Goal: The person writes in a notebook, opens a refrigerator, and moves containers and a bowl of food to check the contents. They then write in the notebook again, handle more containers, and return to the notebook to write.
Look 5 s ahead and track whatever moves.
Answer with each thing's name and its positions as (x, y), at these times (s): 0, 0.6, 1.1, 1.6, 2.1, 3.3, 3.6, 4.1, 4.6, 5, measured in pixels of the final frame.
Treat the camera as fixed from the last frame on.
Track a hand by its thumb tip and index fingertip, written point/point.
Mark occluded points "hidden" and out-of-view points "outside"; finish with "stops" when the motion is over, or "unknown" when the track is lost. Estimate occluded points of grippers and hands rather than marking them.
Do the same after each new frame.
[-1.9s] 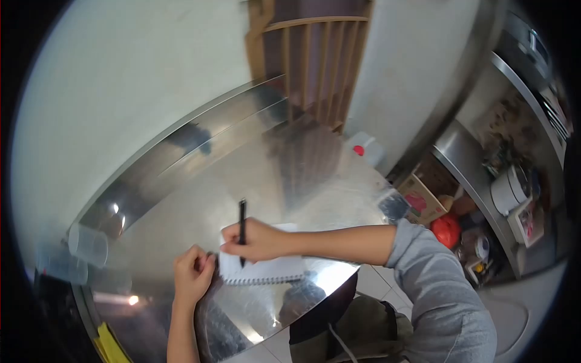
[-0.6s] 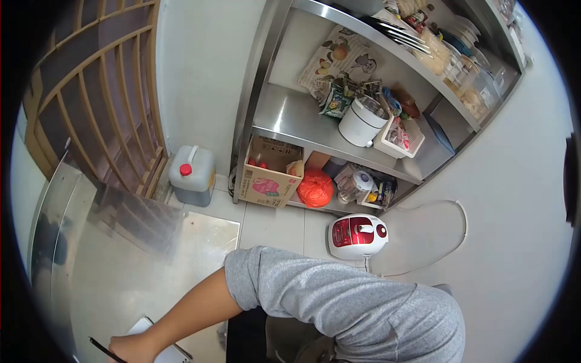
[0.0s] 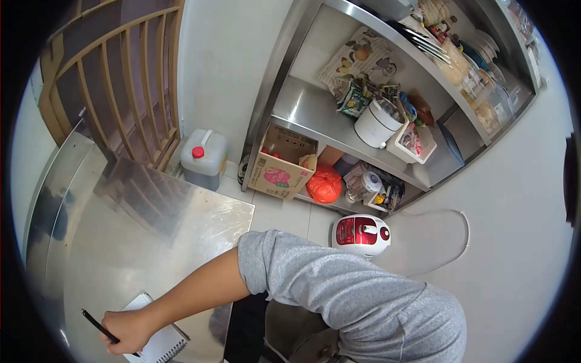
black pen: (107, 332) (104, 327) (101, 323) (104, 324) (104, 322) (106, 322) (123, 301) (157, 287) (159, 310) (161, 323)
left hand: (276, 230)/(222, 156) (311, 50)/(288, 5) (325, 8)/outside outside outside unknown
right hand: (116, 349)/(124, 342) (113, 347)/(124, 346) (111, 350)/(125, 347) (112, 348)/(122, 344) (110, 348)/(121, 342) (104, 340)/(113, 344) (102, 292)/(117, 311) (135, 292)/(133, 284) (153, 327)/(143, 310) (156, 340)/(144, 328)

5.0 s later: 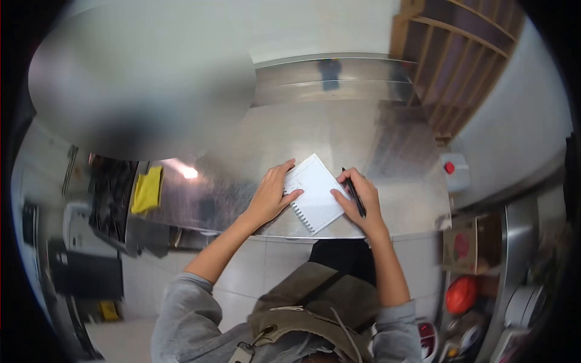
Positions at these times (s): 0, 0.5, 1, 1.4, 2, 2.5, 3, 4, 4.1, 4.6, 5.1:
white spiral notebook: (315, 192) (312, 197) (313, 197) (219, 221) (106, 333) (99, 343) (83, 317) (93, 340) (93, 342) (74, 325) (67, 314)
black pen: (354, 193) (343, 196) (346, 180) (199, 204) (80, 244) (70, 256) (68, 285) (54, 290) (54, 289) (52, 290) (51, 281)
dark refrigerator door: hidden hidden hidden (87, 281) (87, 281) (87, 281) (87, 281) (66, 278) stops
left hand: (298, 191)/(289, 161) (294, 184)/(289, 165) (278, 189)/(257, 181) (184, 220)/(191, 218) (92, 340)/(96, 338) (88, 347)/(92, 346) (75, 321)/(77, 319) (87, 338)/(86, 336) (88, 339)/(86, 337) (70, 322)/(69, 320) (63, 310)/(62, 308)
right hand: (336, 191)/(345, 181) (330, 194)/(334, 182) (324, 191)/(332, 177) (190, 218)/(194, 203) (79, 248)/(82, 250) (69, 258)/(73, 261) (68, 287)/(69, 287) (52, 290)/(52, 289) (53, 290)/(53, 289) (51, 288)/(53, 290) (48, 280)/(50, 282)

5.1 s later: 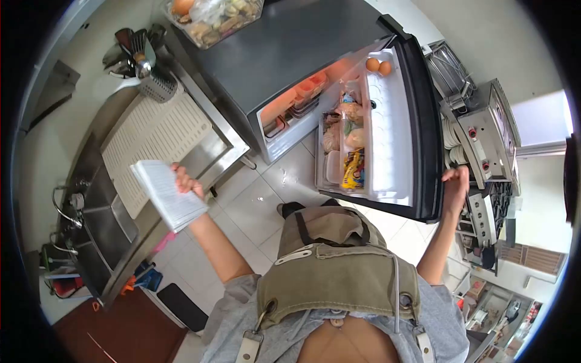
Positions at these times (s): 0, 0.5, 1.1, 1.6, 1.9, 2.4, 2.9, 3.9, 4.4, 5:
white spiral notebook: (169, 194) (186, 259) (243, 311) (275, 318) (281, 317) (262, 317) (268, 294) (282, 302) stops
black pen: (453, 172) (487, 184) (493, 161) (488, 166) (484, 170) (510, 168) hidden hidden hidden hidden
dark refrigerator door: (386, 136) (405, 129) (408, 121) (410, 121) stops
left hand: (164, 177)/(172, 170) (182, 246)/(184, 241) (236, 296)/(236, 295) (268, 309)/(269, 306) (273, 311)/(274, 308) (255, 310)/(257, 307) (260, 288)/(262, 283) (276, 298)/(278, 294) unknown
right hand: (465, 170)/(456, 173) (488, 175)/(487, 178) (493, 151)/(493, 153) (492, 156)/(492, 157) (492, 160)/(491, 159) (517, 153)/(517, 154) (530, 293)/(541, 285) (533, 297)/(540, 291) unknown

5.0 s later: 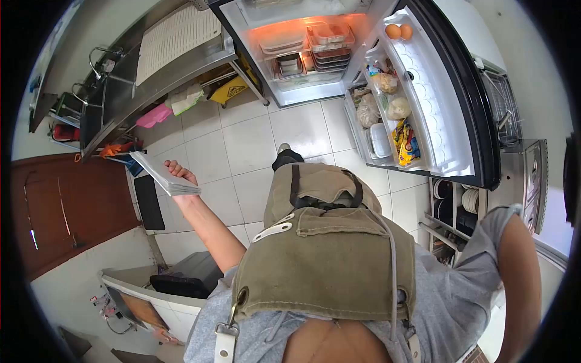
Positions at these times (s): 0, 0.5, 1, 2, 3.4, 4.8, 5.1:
white spiral notebook: (165, 175) (169, 171) (258, 106) (307, 82) (291, 76) (292, 80) (285, 89)
black pen: hidden (485, 181) (370, 155) (378, 158) (377, 160) (376, 153) (335, 109)
dark refrigerator door: (420, 100) (422, 104) (404, 120) stops
plastic container with white lid: (380, 141) (380, 141) (380, 141) (381, 135) (386, 136) (385, 128) (385, 128)
left hand: (164, 167)/(166, 164) (168, 163)/(170, 160) (251, 90)/(258, 99) (308, 79)/(310, 78) (295, 73)/(297, 74) (297, 76)/(297, 77) (290, 83)/(291, 83)

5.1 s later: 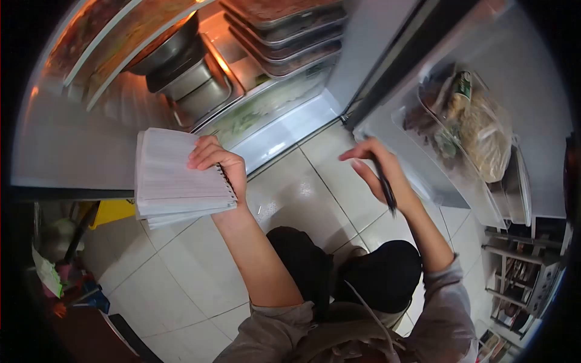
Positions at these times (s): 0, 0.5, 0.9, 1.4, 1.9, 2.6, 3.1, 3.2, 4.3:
white spiral notebook: (183, 176) (199, 168) (166, 186) (140, 227) (141, 229) (133, 231) (134, 233) (133, 233) (142, 231)
black pen: (383, 181) (288, 104) (313, 141) (302, 142) (242, 144) hidden hidden hidden (261, 137)
clear plastic crisper drawer: (268, 104) (268, 104) (275, 132) (264, 145) (255, 147) stops
bunch of green onions in white paper: hidden hidden (270, 123) (270, 123) (278, 125) (288, 107) (321, 92) (320, 92) (253, 124)
left hand: (194, 146)/(195, 148) (206, 150)/(208, 147) (181, 145)/(179, 150) (135, 220)/(141, 228) (140, 220)/(146, 229) (131, 224)/(139, 235) (132, 229)/(138, 239) (132, 230)/(139, 239) (150, 211)/(155, 225)
right hand: (352, 166)/(356, 157) (274, 102)/(272, 103) (299, 141)/(298, 145) (298, 152)/(295, 136) (261, 147)/(238, 123) (301, 119)/(288, 90) (336, 96)/(337, 83) (335, 93)/(336, 81) (270, 141)/(255, 121)

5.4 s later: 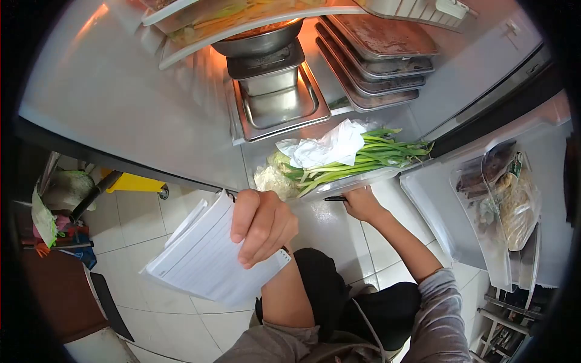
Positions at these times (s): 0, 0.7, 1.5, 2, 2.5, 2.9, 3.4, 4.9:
white spiral notebook: (216, 254) (217, 264) (219, 246) (213, 249) (212, 241) (215, 245) (207, 241) (213, 246)
black pen: (337, 199) (332, 189) (316, 191) (333, 181) (318, 184) (309, 175) (306, 152) (295, 130)
clear plastic crisper drawer: (334, 167) (332, 164) (330, 159) (328, 156) (325, 152) (322, 149) (318, 135) (315, 146)
left hand: (236, 222)/(233, 236) (230, 236)/(229, 249) (237, 215)/(235, 232) (240, 218)/(234, 233) (234, 212)/(231, 226) (239, 217)/(234, 229) (240, 210)/(232, 221) (236, 206)/(234, 219)
right hand: (347, 202)/(342, 197) (341, 195)/(332, 190) (326, 194)/(319, 188) (341, 183)/(339, 180) (329, 184)/(320, 182) (319, 176)/(306, 172) (315, 156)/(307, 153) (317, 129)/(310, 118)

